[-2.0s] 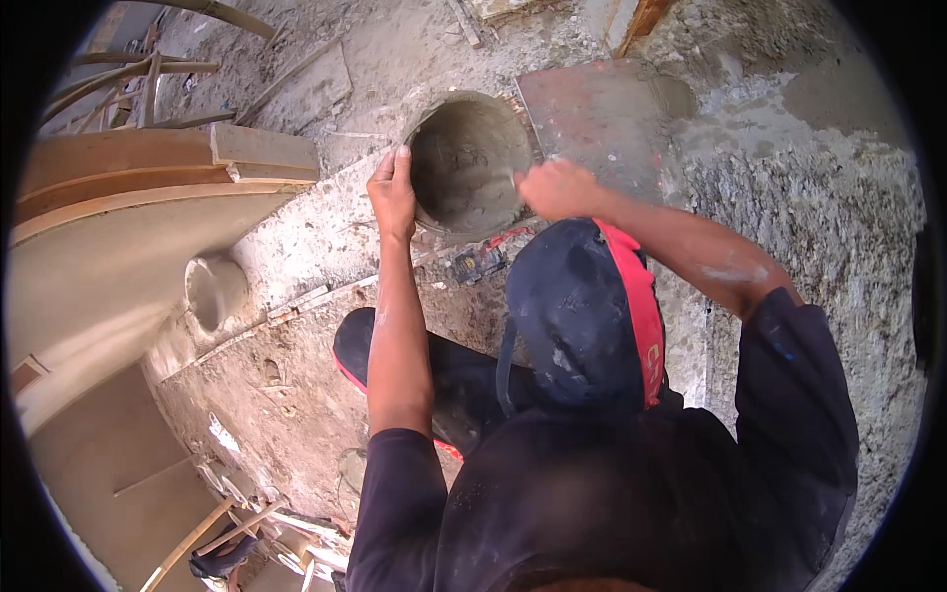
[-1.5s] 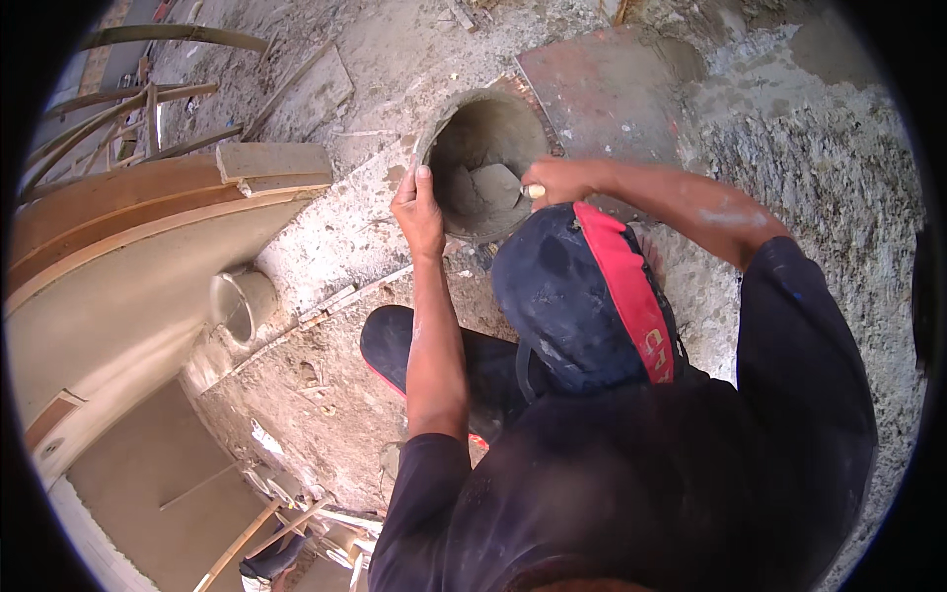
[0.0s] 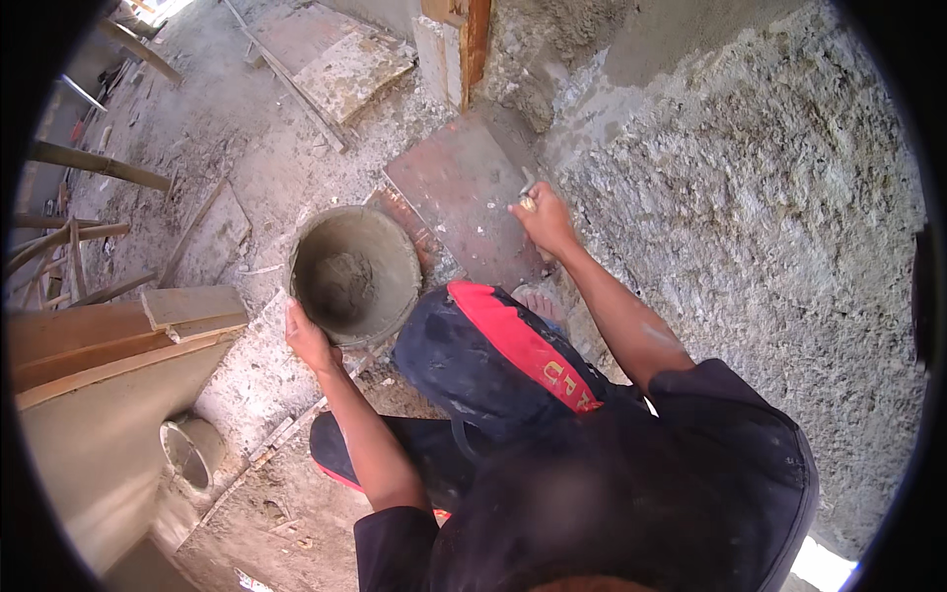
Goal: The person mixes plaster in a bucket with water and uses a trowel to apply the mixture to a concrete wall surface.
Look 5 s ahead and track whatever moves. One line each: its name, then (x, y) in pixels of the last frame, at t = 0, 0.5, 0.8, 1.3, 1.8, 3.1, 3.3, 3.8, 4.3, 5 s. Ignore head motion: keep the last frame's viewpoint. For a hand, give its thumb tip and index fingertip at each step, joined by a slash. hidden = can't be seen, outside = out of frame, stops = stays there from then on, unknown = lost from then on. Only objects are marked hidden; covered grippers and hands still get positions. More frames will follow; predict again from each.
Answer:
steel trowel with wooden handle: (521, 172) (571, 166) (336, 13) (421, 235) (383, 288) (409, 283) (399, 302) (428, 260) (595, 163) (519, 227)
nearly empty gray plaster bucket: (354, 277) (353, 289) (343, 287) (352, 284) (364, 280) (374, 276) (374, 277) (377, 264) (365, 270) (347, 278)
left hand: (288, 303)/(300, 293) (299, 318)/(303, 309) (296, 302)/(306, 294) (297, 296)/(310, 287) (307, 288)/(315, 281) (339, 273)/(333, 264) (332, 286)/(326, 278) (319, 280)/(325, 274) (302, 291)/(310, 283) (313, 298)/(309, 295)
right hand: (517, 206)/(530, 201) (558, 195)/(568, 192) (350, 56)/(361, 59) (436, 246)/(432, 234) (416, 289)/(417, 285) (442, 295)/(442, 278) (434, 319)/(431, 304) (466, 275)/(464, 259) (586, 174)/(584, 185) (546, 280)/(554, 271)

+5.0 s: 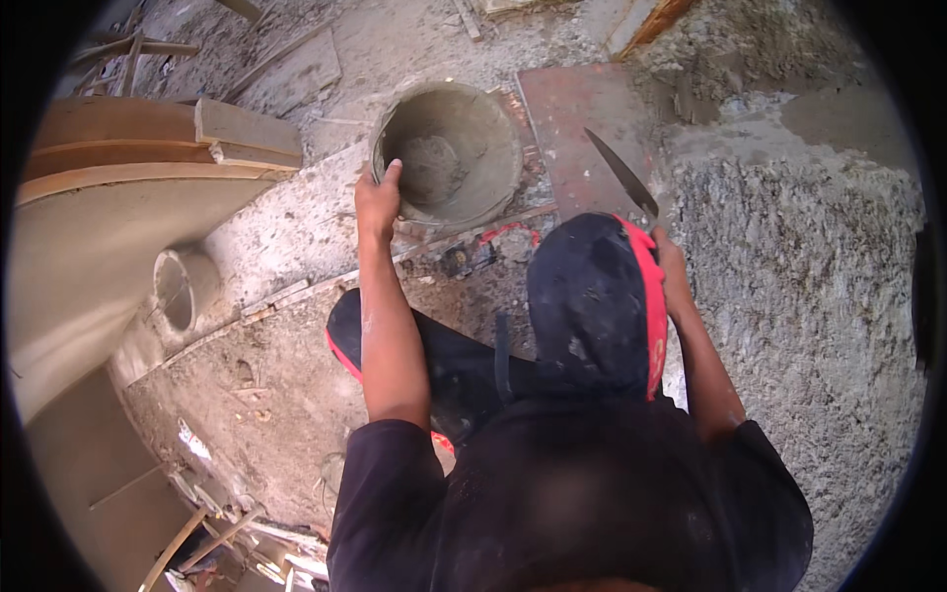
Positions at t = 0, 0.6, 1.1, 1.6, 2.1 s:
steel trowel with wooden handle: (633, 186) (659, 458) outside (671, 539) (672, 537)
nearly empty gray plaster bucket: (445, 154) (388, 102) (384, 120) (254, 392) (286, 484)
left hand: (396, 160)/(390, 157) (353, 122)/(352, 132) (345, 155)/(350, 156) (301, 392)/(285, 409) (401, 443)/(390, 417)
right hand: (638, 247)/(646, 243) (618, 476)/(620, 480) (632, 572)/(632, 573) (648, 525)/(641, 523) (652, 517)/(645, 522)

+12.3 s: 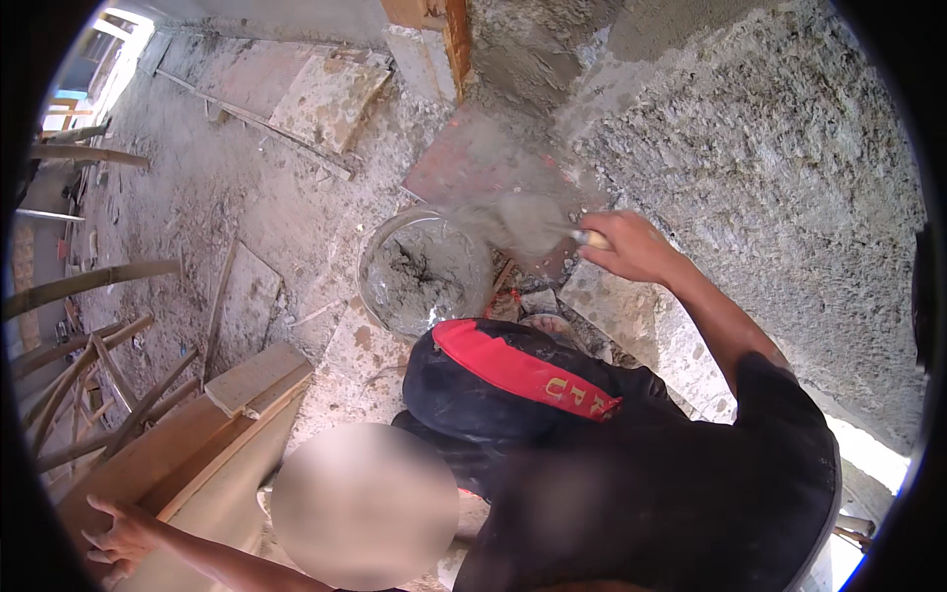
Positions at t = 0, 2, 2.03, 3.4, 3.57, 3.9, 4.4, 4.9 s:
steel trowel with wooden handle: (547, 226) (482, 136) (484, 136) (448, 259) (467, 264) (553, 248) (505, 138) (490, 167)
right hand: (586, 255)/(584, 234) (488, 131)/(489, 149) (489, 129)/(492, 147) (479, 267)/(487, 255) (502, 284)/(509, 273) (569, 286)/(572, 291) (495, 163)/(496, 171) (493, 184)/(493, 193)

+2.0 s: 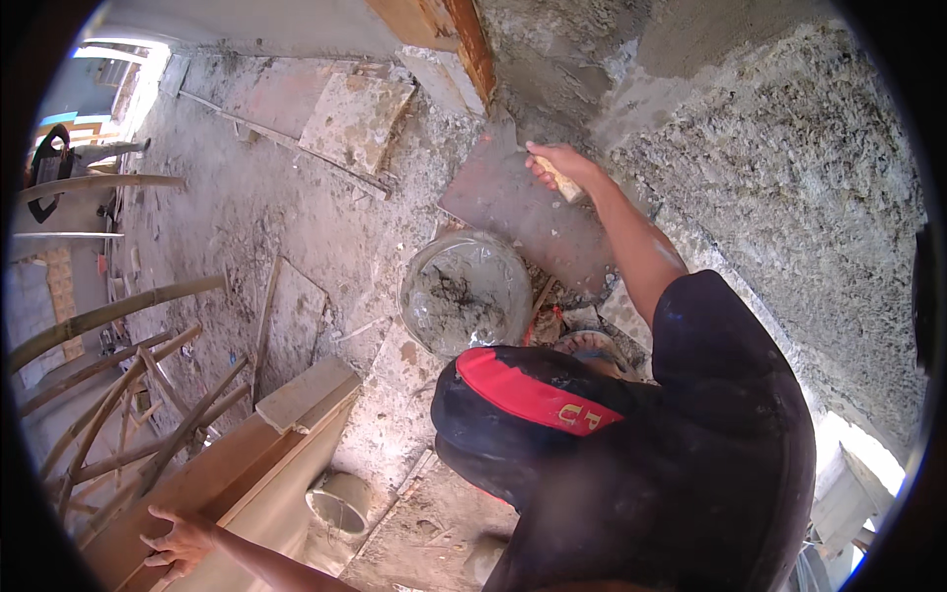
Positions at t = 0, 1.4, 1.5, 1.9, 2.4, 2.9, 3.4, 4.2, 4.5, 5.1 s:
steel trowel with wooden handle: (521, 148) (490, 282) (509, 287) (595, 268) (543, 149) (529, 182) (498, 133) (503, 138) (503, 143) (490, 132)
right hand: (526, 140)/(530, 159) (520, 290)/(528, 277) (543, 307)/(551, 295) (610, 307)/(614, 311) (534, 176)/(536, 185) (533, 200)/(533, 208) (502, 140)/(499, 154) (514, 142)/(509, 154) (521, 165)/(512, 176) (493, 145)/(483, 155)

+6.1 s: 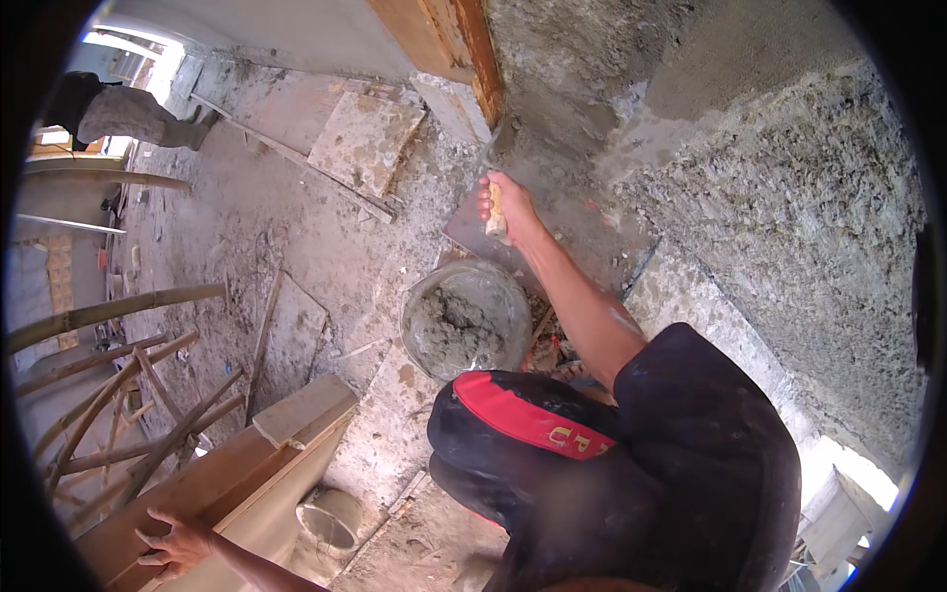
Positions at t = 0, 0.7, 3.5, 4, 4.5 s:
steel trowel with wooden handle: (494, 163) (479, 178) (562, 153) (565, 146) (520, 279)
right hand: (490, 175)/(484, 184) (469, 195)/(468, 203) (569, 177)/(581, 171) (567, 168)/(576, 171) (585, 288)/(576, 265)

